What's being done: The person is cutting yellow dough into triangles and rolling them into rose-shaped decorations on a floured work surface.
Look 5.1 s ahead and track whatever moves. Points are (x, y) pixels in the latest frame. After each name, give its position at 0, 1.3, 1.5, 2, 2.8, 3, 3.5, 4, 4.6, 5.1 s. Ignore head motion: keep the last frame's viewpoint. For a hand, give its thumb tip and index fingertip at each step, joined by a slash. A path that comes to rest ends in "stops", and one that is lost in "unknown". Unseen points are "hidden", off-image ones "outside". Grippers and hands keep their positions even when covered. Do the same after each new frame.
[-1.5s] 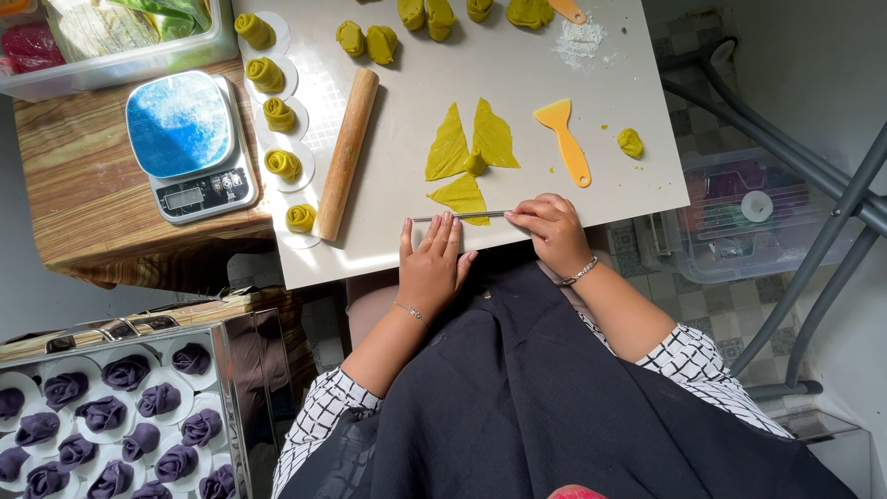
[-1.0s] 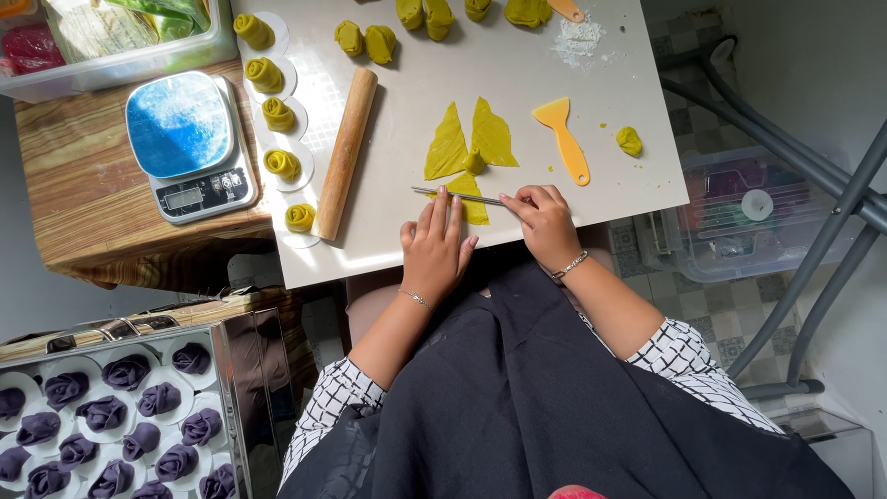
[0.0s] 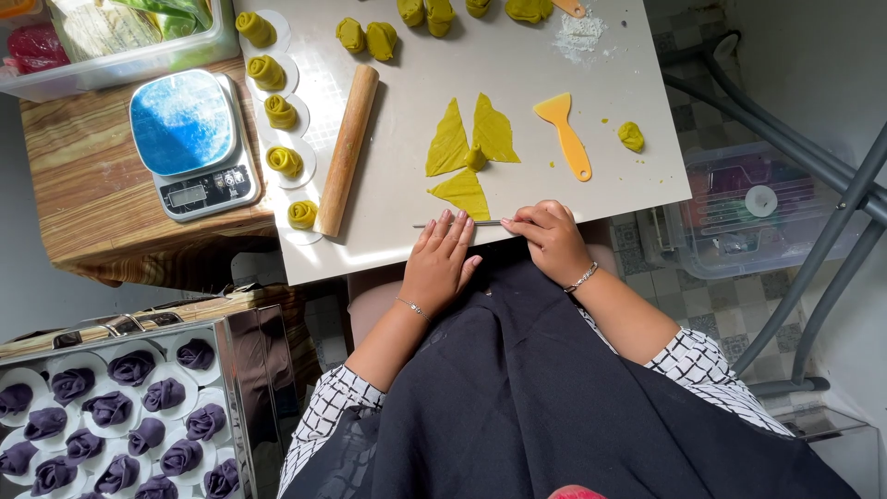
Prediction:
thin metal rod: (467, 223) (463, 215) (465, 207) (467, 186) (466, 183) (469, 182) (464, 183) (464, 178) (467, 177) (471, 170)
left hand: (481, 259)/(473, 221) (466, 249)/(466, 220) (478, 242)/(463, 205) (494, 211)/(462, 165) (497, 214)/(460, 165) (497, 211)/(459, 162) (478, 223)/(446, 183) (472, 217)/(445, 179) (469, 205)/(448, 173) (476, 195)/(452, 161)
right hand: (521, 226)/(505, 228) (523, 222)/(507, 222) (523, 212)/(503, 209) (522, 191)/(501, 186) (515, 187)/(500, 184) (515, 185)/(503, 181) (520, 192)/(501, 194) (515, 186)/(501, 186) (518, 188)/(504, 185) (521, 182)/(512, 177)

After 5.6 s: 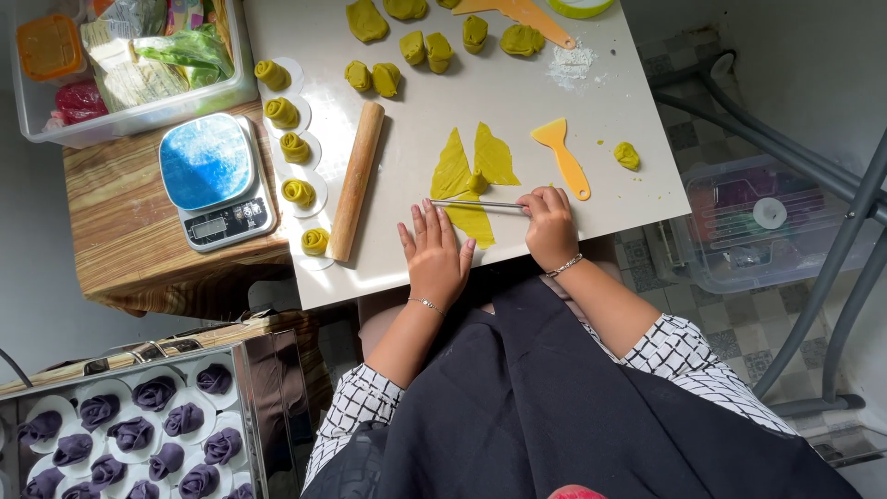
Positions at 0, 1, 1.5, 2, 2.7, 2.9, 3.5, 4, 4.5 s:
thin metal rod: (481, 204) (509, 155) (532, 134) stops
small yellow-orange plastic scraper: (561, 155) (561, 155) (561, 149) (579, 156) (556, 212) (548, 204) (529, 169) (512, 137) (495, 140)
left hand: (475, 241)/(442, 210) (482, 241)/(453, 210) (478, 242)/(447, 212) (467, 240)/(433, 216) (460, 233)/(434, 209) (453, 209)/(430, 188) (451, 138)/(451, 139) (460, 135)/(455, 119) (475, 150)/(467, 101)
right hand: (526, 203)/(521, 205) (531, 185)/(538, 185) (556, 168)/(560, 164) (585, 180)/(595, 175) (578, 220)/(577, 210) (567, 213)/(565, 203) (545, 171)/(543, 161) (526, 136)/(521, 125) (514, 134)/(508, 135)

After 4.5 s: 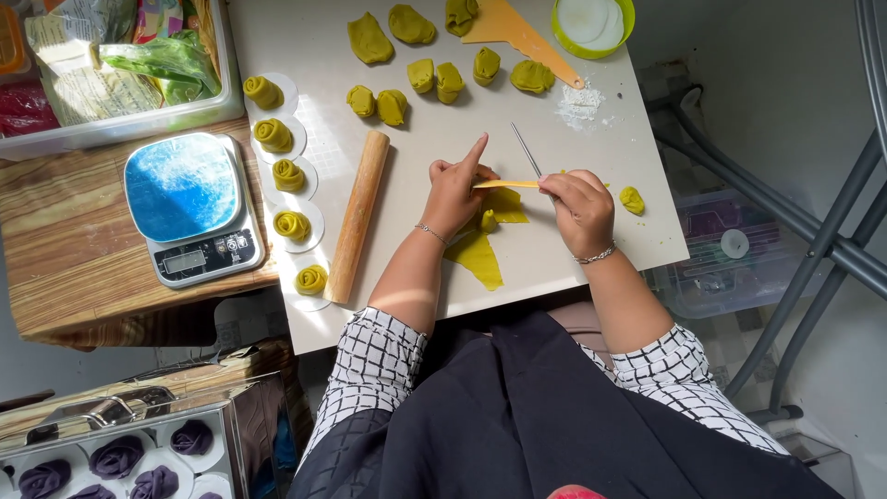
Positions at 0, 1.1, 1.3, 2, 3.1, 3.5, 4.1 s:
small yellow-orange plastic scraper: (517, 184) (588, 183) stops
yellow dough triangle: (502, 201) (503, 203) (499, 199) (497, 196) (494, 210) (489, 215) (485, 216)
left hand: (489, 188)/(485, 140) (485, 198)/(493, 190) (488, 194)/(490, 190) (484, 185)/(483, 183) (474, 208)/(481, 203) (471, 218)/(470, 212) (466, 226)/(462, 225)
right hand: (543, 183)/(537, 185) (519, 216)/(529, 200) (506, 213)/(512, 208) (512, 208)/(513, 198) (499, 222)/(504, 208) (492, 227)/(502, 223) (485, 238)/(490, 235)

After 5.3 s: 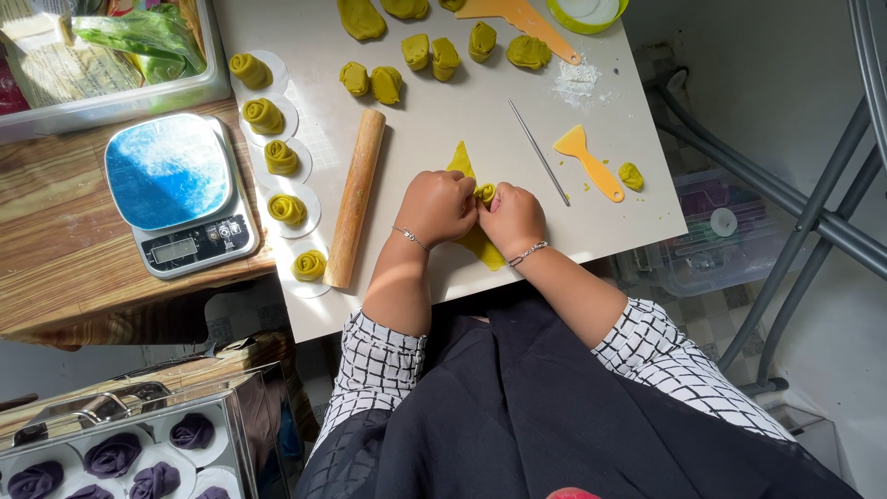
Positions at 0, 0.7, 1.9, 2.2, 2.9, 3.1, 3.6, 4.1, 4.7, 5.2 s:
left hand: (473, 205)/(462, 206) (474, 208)/(466, 210) (482, 199)/(476, 200) (496, 208)/(472, 197) (502, 203)/(480, 200) (502, 202)/(479, 200) (505, 199)/(482, 200) (492, 212)/(472, 211) stops
right hand: (479, 204)/(498, 216) (489, 216)/(486, 177) (501, 218)/(502, 213) (507, 212)/(505, 208) (511, 214)/(506, 207) (510, 208)/(506, 204) (508, 198)/(511, 196) (503, 204)/(511, 193) (503, 196)/(513, 191) (497, 192)/(511, 186)

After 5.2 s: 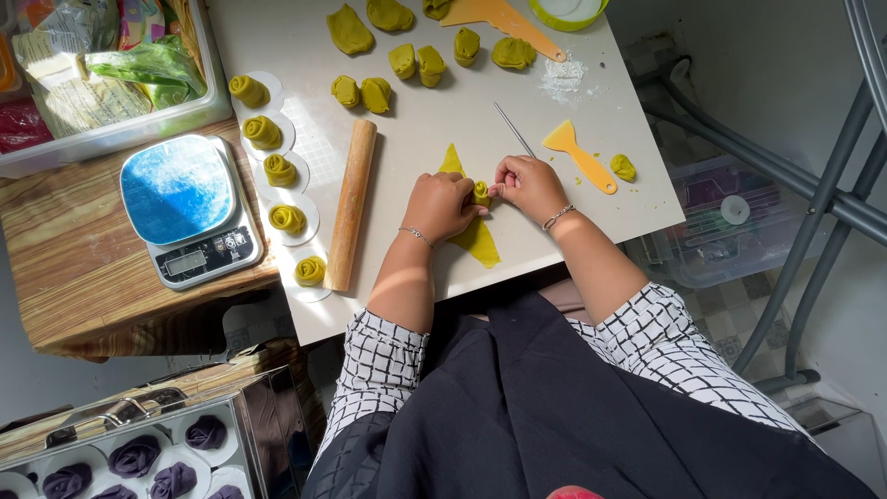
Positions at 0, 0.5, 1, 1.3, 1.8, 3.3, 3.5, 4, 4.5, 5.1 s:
left hand: (487, 209)/(465, 204) (468, 201)/(450, 196) (473, 207)/(454, 193) (482, 209)/(457, 194) (479, 209)/(468, 187) (489, 213)/(476, 189) (489, 212)/(476, 190) (496, 212)/(487, 189) (499, 199)/(491, 173) (440, 168)/(439, 163)
right hand: (485, 190)/(499, 183) (489, 191)/(502, 183) (489, 200)/(500, 185) (485, 208)/(498, 185) (488, 205)/(498, 182) (502, 205)/(493, 195) (501, 206)/(492, 194) (503, 195)/(497, 190) (512, 194)/(505, 186) (591, 183)/(595, 172)

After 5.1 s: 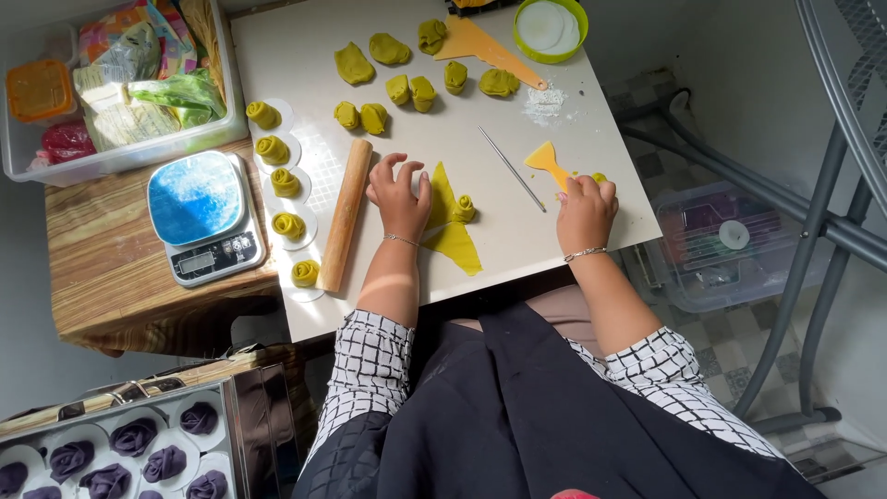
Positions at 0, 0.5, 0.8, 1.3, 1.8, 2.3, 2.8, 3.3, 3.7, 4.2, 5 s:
small yellow-orange plastic scraper: (556, 171) (556, 171) (558, 175) (518, 204) (535, 224) (526, 273) (490, 261) (471, 264) (471, 266) (474, 268) (536, 194)
left hand: (422, 177)/(421, 172) (461, 267)/(442, 233) (462, 264)/(438, 230) (461, 267)/(443, 233) (464, 268)/(439, 235) (415, 262)/(411, 246) (417, 257)/(405, 237) (414, 258)/(405, 240) (430, 261)/(420, 228) (439, 241)/(446, 239) (435, 245)/(444, 232)
right hand: (564, 194)/(569, 184) (570, 193)/(574, 178) (571, 198)/(573, 185) (525, 221)/(526, 209) (548, 233)/(547, 226) (544, 277)/(543, 268) (506, 265)/(505, 260) (478, 255)/(478, 249) (476, 260)/(476, 256) (485, 268)/(484, 266) (547, 213)/(556, 195)

